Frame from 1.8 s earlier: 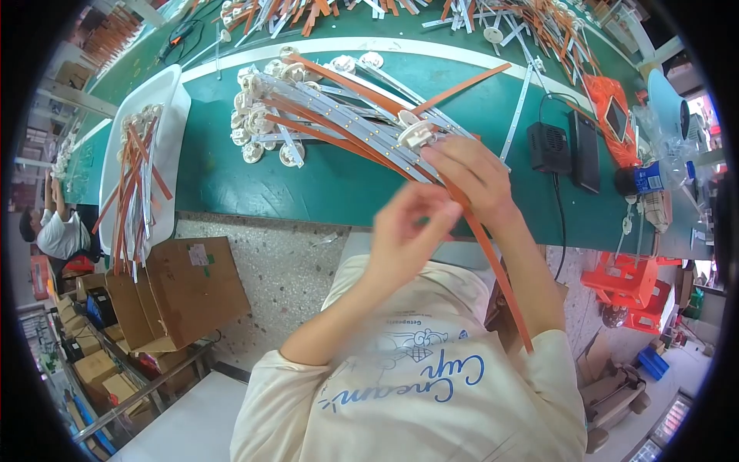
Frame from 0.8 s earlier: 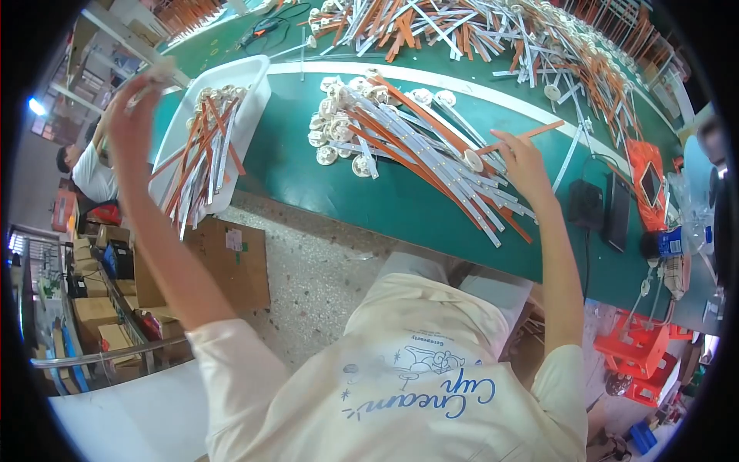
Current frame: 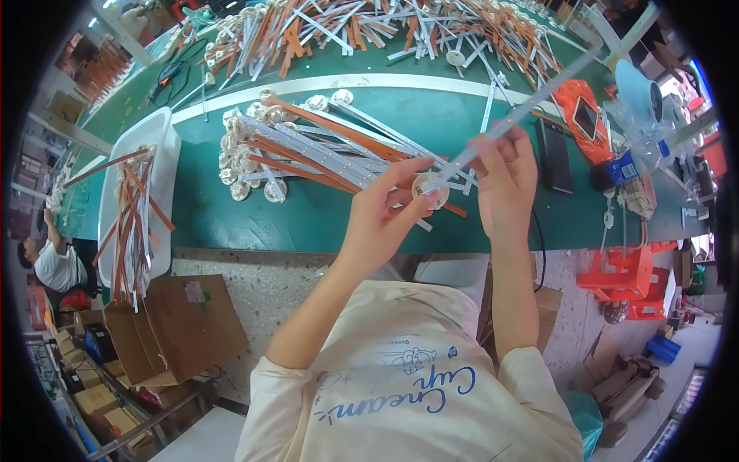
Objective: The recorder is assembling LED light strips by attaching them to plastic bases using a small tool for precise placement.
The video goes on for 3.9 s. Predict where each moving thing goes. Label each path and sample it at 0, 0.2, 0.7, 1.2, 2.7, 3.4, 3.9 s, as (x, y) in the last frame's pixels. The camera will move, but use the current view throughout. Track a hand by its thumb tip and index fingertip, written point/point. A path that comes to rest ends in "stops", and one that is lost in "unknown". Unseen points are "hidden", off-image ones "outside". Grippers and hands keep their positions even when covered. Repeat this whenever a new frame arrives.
LED strip with round white base: (508, 121) (514, 169) (525, 194) (533, 213) (102, 192) hidden hidden
LED strip with round white base: (395, 133) (395, 133) (395, 133) (395, 133) (387, 128) (431, 86) (516, 186)
left hand: (428, 198)/(425, 160) (431, 203)/(432, 166) (428, 207)/(426, 165) (431, 216)/(429, 176) (100, 196)/(92, 181) (397, 158)/(394, 168) (433, 215)/(427, 168)
right hand: (481, 144)/(495, 130) (465, 172)/(454, 170) (475, 196)/(480, 176) (477, 206)/(492, 195) (410, 139)/(412, 129) (544, 164)/(545, 146) (496, 177)/(481, 172)

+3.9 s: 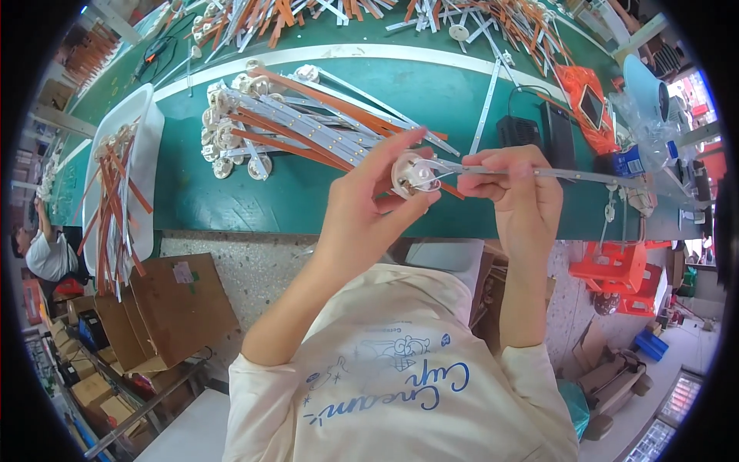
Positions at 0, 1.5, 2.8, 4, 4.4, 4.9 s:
LED strip with round white base: (529, 172) (531, 213) (429, 219) hidden hidden hidden
LED strip with round white base: (387, 110) (387, 110) (387, 110) (463, 87) (513, 40) (583, 160)
left hand: (433, 198)/(428, 145) (444, 197)/(438, 160) (446, 211)/(431, 166) (312, 100)/(307, 49) (421, 117)/(412, 107) (474, 208)/(476, 171)
right hand: (509, 160)/(490, 154) (480, 196)/(506, 187) (406, 126)/(388, 108) (509, 134)/(507, 118) (637, 163)/(626, 142) (569, 145)/(533, 150)

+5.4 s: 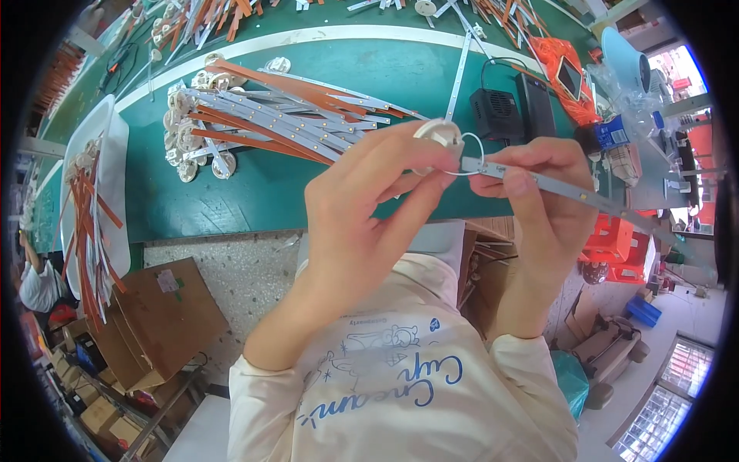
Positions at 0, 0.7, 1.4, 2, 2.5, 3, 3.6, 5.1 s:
LED strip with round white base: (566, 191) (567, 196) (565, 210) (520, 229) (380, 229) (205, 220) (92, 215) hidden
LED strip with round white base: hidden hidden hidden hidden hidden (315, 97) (357, 62) (517, 181)
left hand: (442, 185)/(444, 151) (447, 182)/(425, 118) (450, 183)/(429, 112) (411, 164)/(385, 112) (392, 176)/(374, 144) (81, 190)/(77, 163) (76, 174)/(63, 151) (414, 193)/(398, 153)
right hand: (509, 169)/(520, 151) (515, 171)/(533, 158) (506, 181)/(536, 169) (434, 161)/(441, 146) (393, 115)/(387, 93) (379, 125)/(374, 106) (460, 85)/(462, 81) (468, 158)/(444, 151)

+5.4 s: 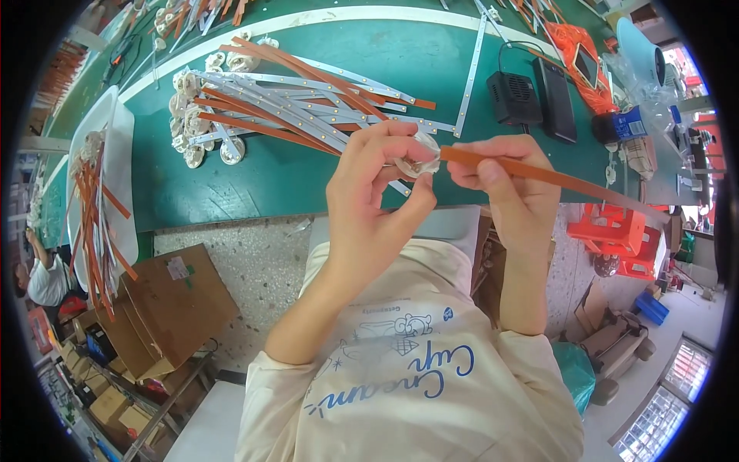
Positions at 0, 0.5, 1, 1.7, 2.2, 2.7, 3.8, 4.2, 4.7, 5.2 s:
LED strip with round white base: (537, 173) (536, 219) (551, 199) (558, 203) (546, 216) (429, 185) hidden hidden hidden hidden
LED strip with round white base: hidden hidden hidden hidden hidden hidden (329, 81) (377, 65) (498, 78) (589, 78)
left hand: (424, 177)/(426, 151) (407, 180)/(431, 145) (420, 179)/(426, 133) (433, 186)/(423, 144) (418, 194)/(414, 171) (455, 223)/(431, 166) (121, 163)/(112, 127) (236, 116)/(234, 83) (402, 70)/(407, 57) (472, 123)/(462, 106)
right hand: (489, 159)/(477, 148) (478, 203)/(482, 180) (478, 167)/(485, 152) (484, 176)/(494, 164) (468, 186)/(485, 185) (389, 115)/(374, 90) (377, 96)/(376, 89) (448, 85)/(451, 80) (589, 86)/(594, 71) (603, 78)/(577, 59)

